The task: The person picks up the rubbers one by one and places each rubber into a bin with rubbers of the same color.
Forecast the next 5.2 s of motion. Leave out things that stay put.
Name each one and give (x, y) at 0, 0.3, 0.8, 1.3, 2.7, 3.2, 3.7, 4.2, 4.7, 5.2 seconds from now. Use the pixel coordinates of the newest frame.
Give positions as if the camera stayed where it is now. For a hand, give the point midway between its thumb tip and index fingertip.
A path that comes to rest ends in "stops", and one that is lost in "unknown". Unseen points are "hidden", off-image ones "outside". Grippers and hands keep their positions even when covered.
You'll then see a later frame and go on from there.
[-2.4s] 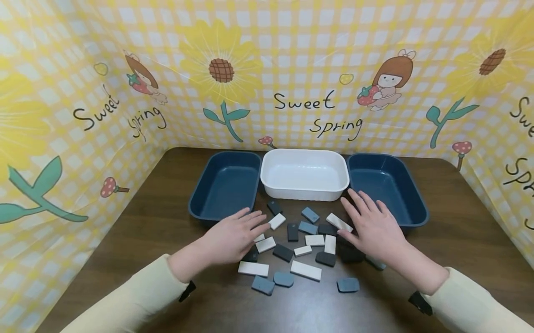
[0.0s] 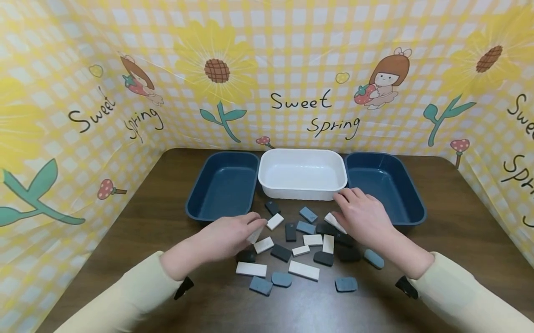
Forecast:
small white eraser: (255, 234) (247, 220) (226, 195) (221, 175) hidden hidden (222, 174) stops
left hand: (250, 233) (242, 219) (221, 195) (217, 176) (217, 175) (217, 177) (219, 170) (226, 172) (252, 170) (257, 173)
right hand: (323, 205) (309, 204) (285, 207) (251, 217) (239, 226) (237, 226) (237, 226) (255, 214) (268, 216) (261, 208)

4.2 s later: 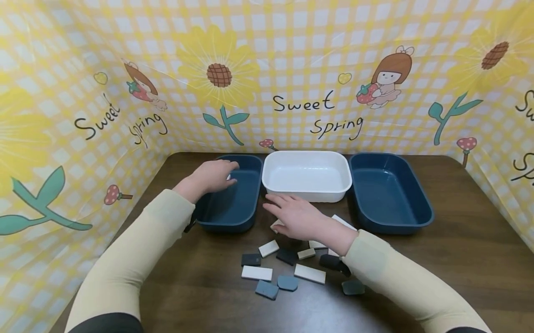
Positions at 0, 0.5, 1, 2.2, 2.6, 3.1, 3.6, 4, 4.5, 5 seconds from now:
black eraser: (276, 210) (276, 210) (274, 212) (281, 209) (294, 196) (290, 178) (280, 187) hidden hidden hidden
left hand: (230, 175) (256, 173) (260, 176) stops
right hand: (260, 217) (272, 219) (265, 211) (274, 210) (284, 198) (283, 180) (275, 187) (272, 188) (270, 186) (290, 176)

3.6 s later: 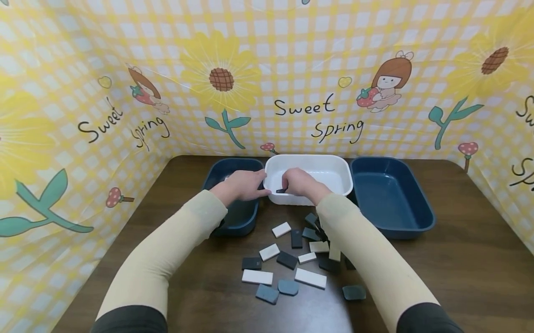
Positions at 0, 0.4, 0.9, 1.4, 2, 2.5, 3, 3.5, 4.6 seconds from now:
blue-gray eraser: (312, 220) (312, 220) (312, 220) (312, 220) (312, 220) (312, 220) (309, 220) (308, 218) (354, 190)
left hand: (261, 182) (260, 182) (260, 181) (260, 182) (260, 181) (261, 181) (260, 181) (260, 181) (273, 179)
right hand: (276, 190) (273, 192) (271, 190) (291, 180) (308, 194) (305, 217) (302, 219) (301, 219) (346, 196)

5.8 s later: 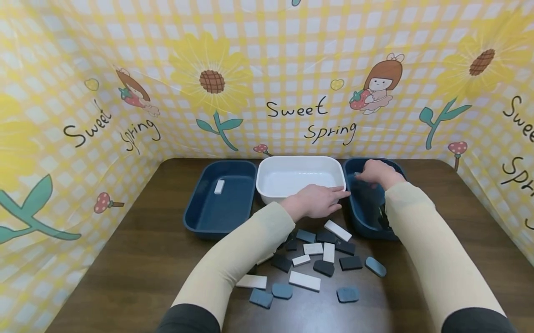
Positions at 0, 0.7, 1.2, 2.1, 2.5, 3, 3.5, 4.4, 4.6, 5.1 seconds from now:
small white eraser: (276, 232) (276, 232) (276, 232) (276, 232) (276, 232) (277, 234) (277, 233) (259, 202) (250, 193) (232, 180)
left hand: (336, 199) (335, 200) (331, 198) (276, 215) (270, 227) (268, 229) (268, 230) (254, 202) (245, 192) (227, 180)
right hand: (350, 179) (345, 181) (347, 179) (330, 190) (321, 206) unknown

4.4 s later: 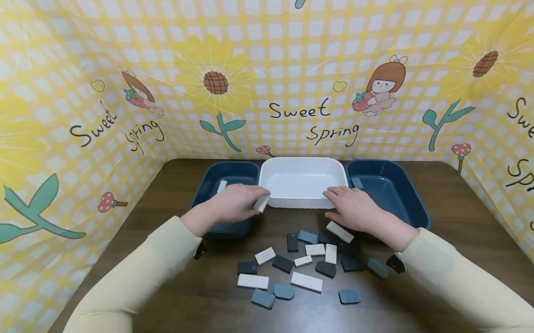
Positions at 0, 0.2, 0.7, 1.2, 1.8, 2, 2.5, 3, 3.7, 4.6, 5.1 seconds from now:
small white eraser: (262, 203) (252, 193) (235, 180) (237, 181) (236, 186) stops
left hand: (256, 202) (247, 193) (230, 180) (230, 180) (228, 186) (229, 186) (230, 186) (230, 186) (230, 183) (194, 187) (195, 196)
right hand: (315, 204) (305, 203) (264, 217) (245, 233) stops

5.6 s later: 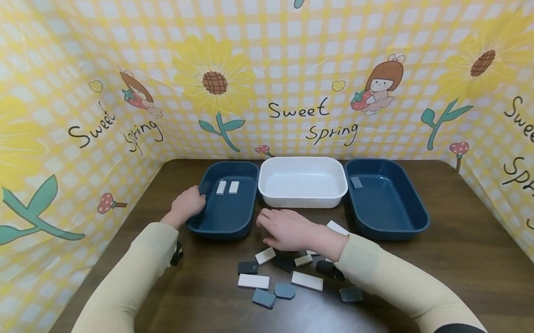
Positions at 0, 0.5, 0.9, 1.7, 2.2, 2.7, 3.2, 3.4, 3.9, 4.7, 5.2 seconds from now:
small white eraser: (265, 256) (265, 256) (262, 257) (256, 202) (244, 185) (240, 183) (241, 191) (241, 191) hidden hidden hidden
right hand: (252, 234) (255, 256) (253, 254) (244, 204) (234, 186) (230, 183) (235, 190) (237, 191) (237, 188) stops

